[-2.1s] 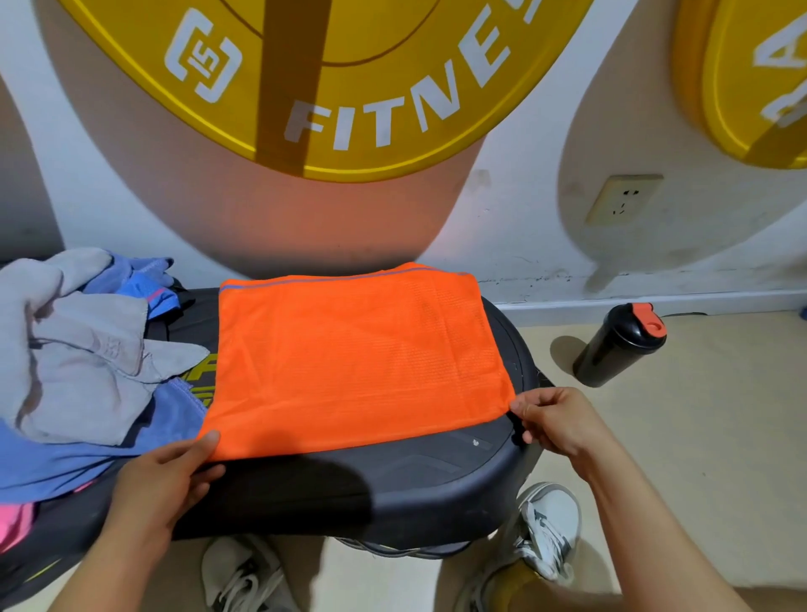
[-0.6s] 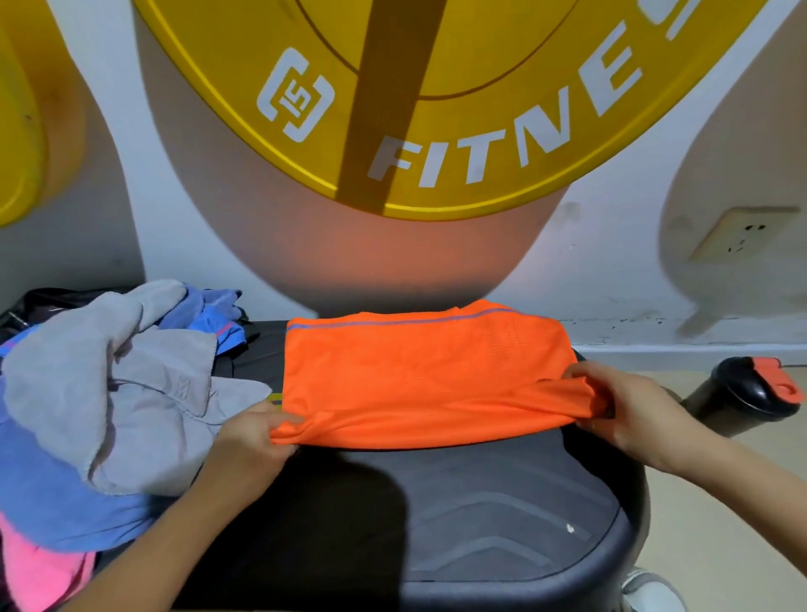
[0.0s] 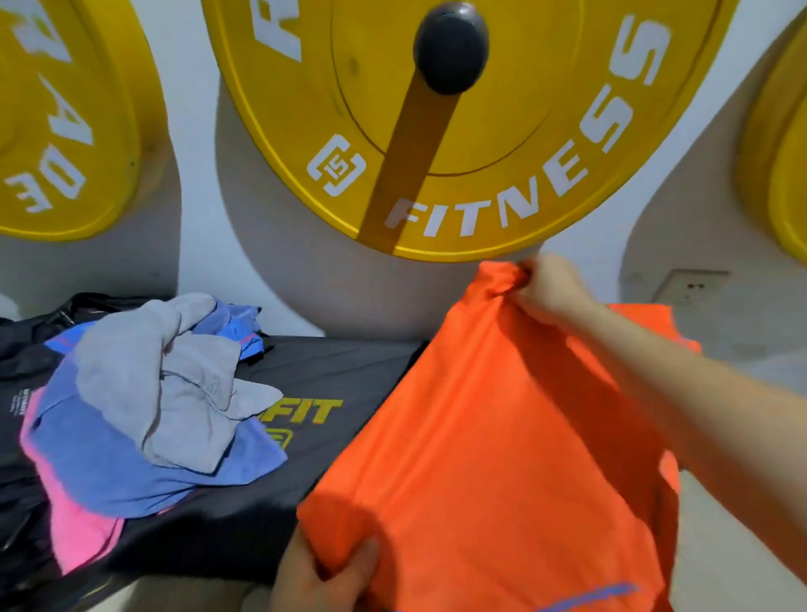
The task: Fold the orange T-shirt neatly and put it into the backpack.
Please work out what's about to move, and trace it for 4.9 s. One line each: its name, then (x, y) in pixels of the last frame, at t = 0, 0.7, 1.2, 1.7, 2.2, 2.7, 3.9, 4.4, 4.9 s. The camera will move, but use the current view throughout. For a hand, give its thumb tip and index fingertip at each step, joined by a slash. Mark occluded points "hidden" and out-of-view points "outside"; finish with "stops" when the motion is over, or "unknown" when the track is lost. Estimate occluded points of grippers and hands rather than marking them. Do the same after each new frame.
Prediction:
orange T-shirt: (504, 454) (413, 460) (395, 476) (406, 483) (412, 517) (413, 538) (409, 455) (401, 450) (400, 453)
left hand: (384, 567)/(354, 517) (327, 513)/(330, 480) (311, 545)/(253, 511) (287, 571)/(287, 557) outside outside (330, 376)/(323, 402) (319, 373)/(314, 379) (391, 427)/(384, 399)
right hand: (509, 289)/(515, 293) (458, 446)/(517, 418) (449, 560)/(483, 574) outside/(462, 607) outside outside (476, 378)/(473, 386) (467, 374)/(475, 379) (400, 405)/(396, 371)

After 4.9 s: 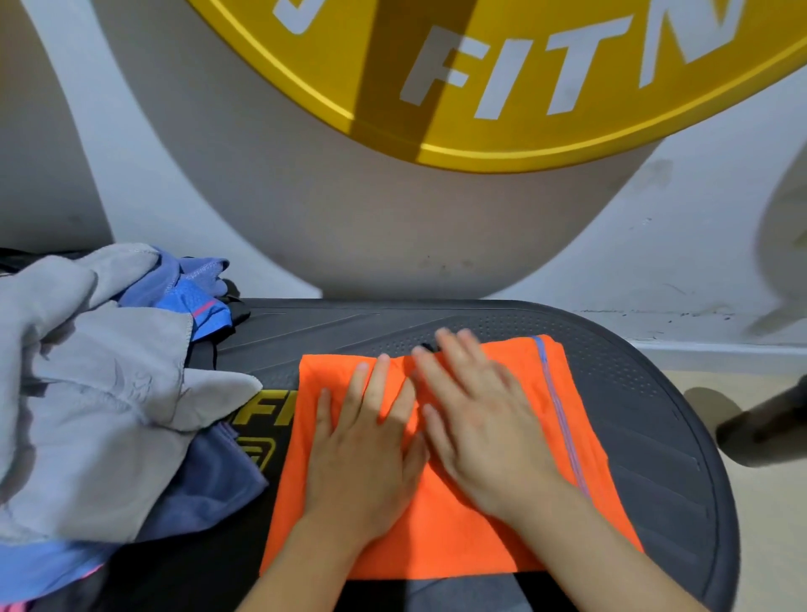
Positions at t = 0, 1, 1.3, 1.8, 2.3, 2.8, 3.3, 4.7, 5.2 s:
orange T-shirt: (435, 473) (451, 462) (446, 467) (450, 312) (465, 494) (470, 548) (487, 591) (491, 590) (482, 559)
left hand: (420, 433)/(407, 387) (354, 385)/(344, 341) (359, 387)/(353, 375) (339, 289)/(360, 268) outside/(397, 574) outside outside (456, 454)/(432, 465) (442, 438)/(417, 450)
right hand: (433, 406)/(425, 352) (532, 379)/(501, 334) (504, 376)/(509, 353) (582, 256)/(569, 249) (647, 579)/(625, 567) outside outside/(634, 602) (584, 606)/outside (590, 517)/(588, 552)

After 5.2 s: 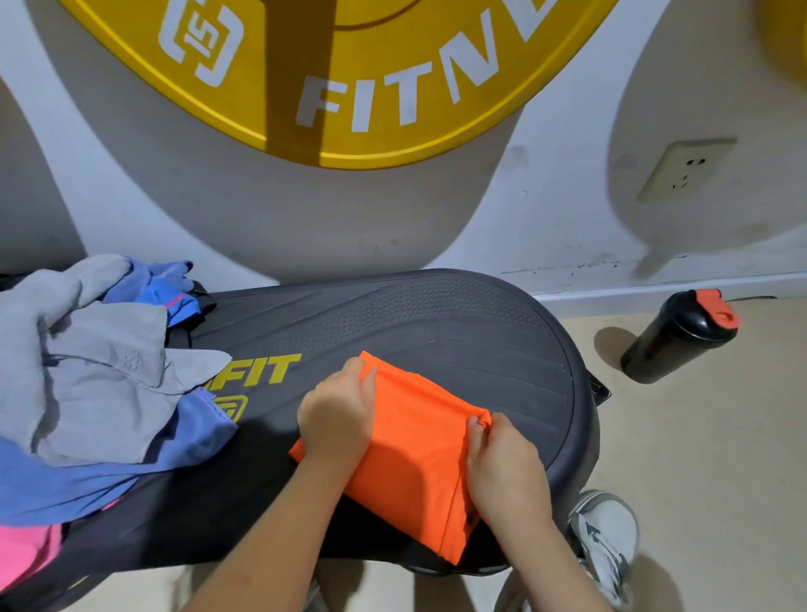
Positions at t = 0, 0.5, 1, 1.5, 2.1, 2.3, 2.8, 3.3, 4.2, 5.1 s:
orange T-shirt: (406, 452) (406, 450) (405, 452) (407, 450) (404, 436) (357, 419) (319, 469) (309, 463) (346, 427) (350, 426)
left hand: (372, 373)/(358, 388) (365, 343)/(345, 340) (423, 449)/(413, 405) (362, 410)/(327, 386) (340, 413)/(340, 391) (314, 467)/(303, 420) (320, 525)/(247, 473) (272, 552)/(298, 472) (364, 471)/(330, 478) (308, 396)/(295, 411)
right hand: (477, 409)/(480, 435) (482, 419)/(492, 419) (428, 445)/(428, 404) (444, 452)/(456, 425) (460, 413)/(457, 380) (405, 332)/(397, 293) (314, 467)/(305, 440) (331, 411)/(322, 368) (372, 482)/(341, 447) (387, 376)/(398, 382)

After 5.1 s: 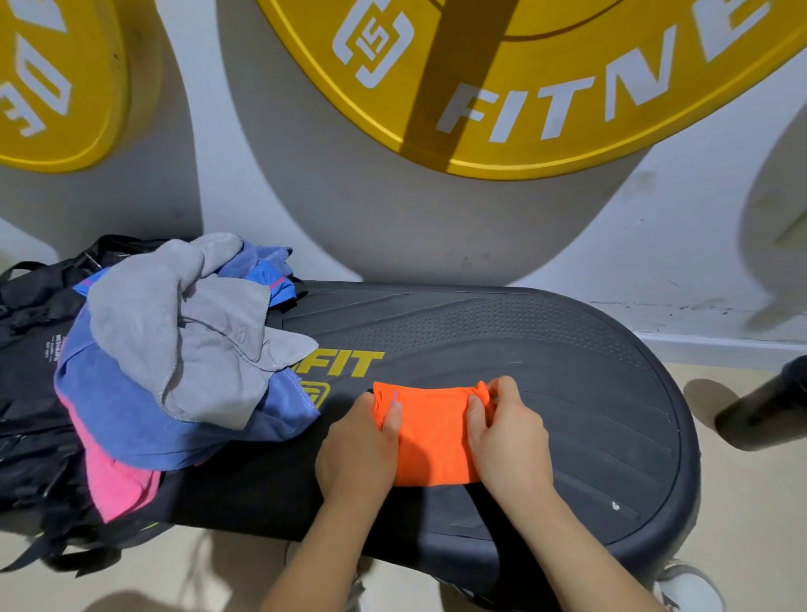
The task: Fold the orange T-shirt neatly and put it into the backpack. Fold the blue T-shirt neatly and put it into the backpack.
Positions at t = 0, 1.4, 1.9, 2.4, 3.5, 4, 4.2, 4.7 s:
orange T-shirt: (431, 434) (506, 465) (507, 455) (495, 437) stops
black backpack: (35, 391) (35, 391) (35, 391) (35, 391) (35, 391) outside outside outside
bright blue T-shirt with pink seams: (274, 284) (274, 284) (274, 284) (274, 284) (274, 284) (261, 281) (252, 278) hidden
pink garment: (116, 480) (116, 480) (116, 480) (116, 480) (160, 397) (283, 324) (279, 321) (137, 327)
light gray cloth: (189, 331) (189, 331) (189, 331) (189, 331) (273, 336) (341, 376) (345, 377) (305, 359)
slate blue cloth: (145, 427) (145, 427) (145, 427) (145, 427) (263, 367) (315, 386) (309, 388) (207, 387)
left hand: (393, 396)/(375, 408) (496, 468)/(512, 416) (542, 503)/(515, 429) outside (193, 341)/(213, 319) (174, 380)/(170, 354) (96, 337)/(98, 325) outside
right hand: (476, 390)/(487, 399) (500, 401)/(504, 359) (520, 413)/(518, 372) (198, 405)/(179, 318) (241, 363)/(210, 305) (320, 333)/(325, 292) (319, 324)/(328, 284) (194, 239)/(205, 234)

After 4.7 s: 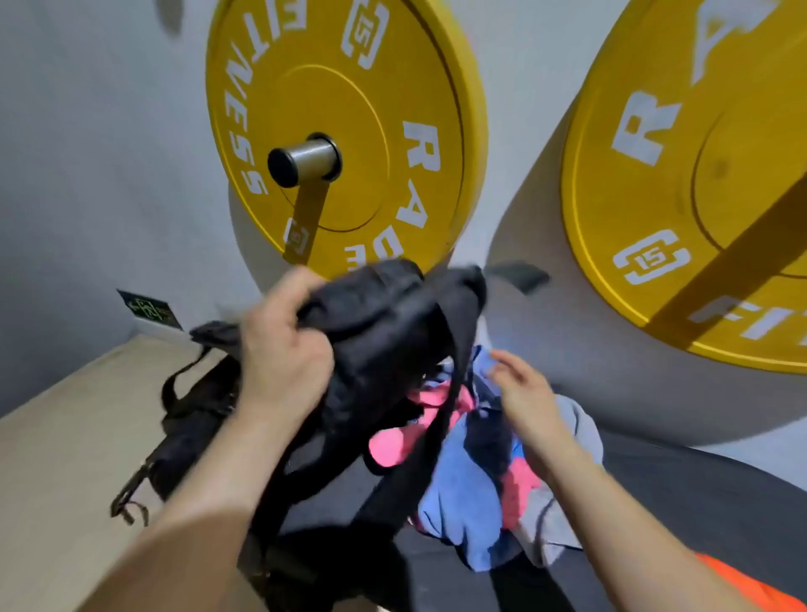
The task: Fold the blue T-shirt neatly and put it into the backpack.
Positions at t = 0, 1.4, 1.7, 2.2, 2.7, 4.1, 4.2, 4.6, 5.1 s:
orange T-shirt: (757, 589) (757, 589) (757, 589) outside (638, 451) (380, 421) (374, 420) (371, 418) (340, 415)
black backpack: (334, 391) (478, 482) (475, 478) (461, 485) (461, 485) (430, 406) (424, 402) (434, 421) (432, 444)
left hand: (306, 339)/(334, 308) (463, 455)/(408, 431) (625, 498)/(634, 506) outside (538, 423)/(547, 419) (277, 387)/(289, 298) (263, 392)/(272, 302) (245, 384)/(277, 316) (283, 396)/(303, 345)
right hand: (481, 371)/(479, 365) (612, 472)/(600, 427) (752, 547)/outside outside (627, 439)/(626, 404) (359, 375)/(367, 362) (357, 371)/(358, 357) (371, 388)/(376, 372) (361, 404)/(366, 396)

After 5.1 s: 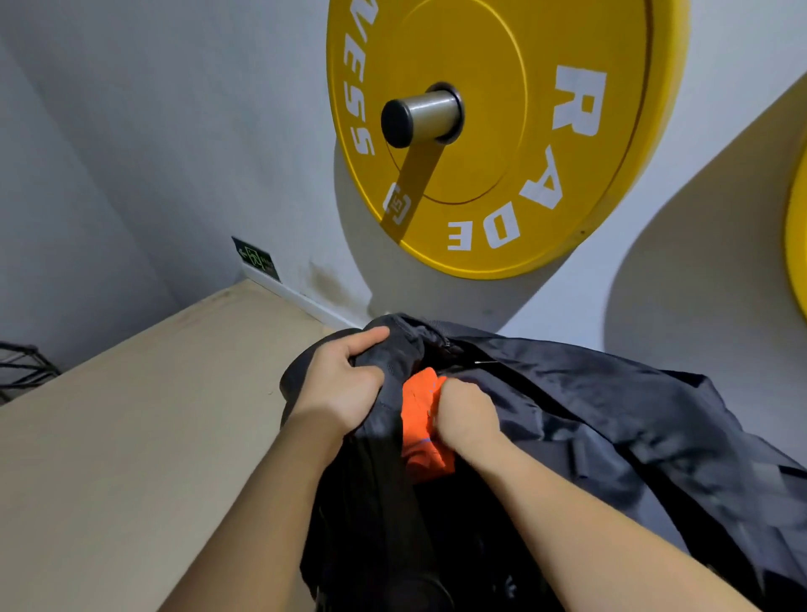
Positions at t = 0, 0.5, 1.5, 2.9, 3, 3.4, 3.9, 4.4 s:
orange T-shirt: (424, 423) (457, 442) (457, 442) hidden hidden hidden hidden hidden
black backpack: (517, 467) (507, 490) (470, 477) (421, 458) (421, 460) (431, 470) (380, 430) (361, 438)
bright blue T-shirt with pink seams: hidden hidden hidden (657, 496) (653, 495) (637, 490) (619, 484) outside
pink garment: hidden hidden (623, 603) (691, 549) (746, 555) outside (563, 477) (597, 532)
slate blue cloth: hidden hidden (779, 602) (779, 602) (779, 602) (720, 517) (598, 522) (531, 563)
left hand: (363, 382)/(390, 330) (426, 449)/(436, 383) (419, 426)/(423, 364) (543, 468)/(540, 473) (591, 484)/(551, 494) (641, 602)/(644, 520) (529, 456)/(534, 438) (542, 480)/(567, 454)
right hand: (440, 400)/(447, 391) (528, 417)/(565, 386) (606, 404)/(590, 378) (731, 543)/(715, 541) (804, 554)/(783, 548) outside/(673, 607) (620, 505)/(646, 493) outside

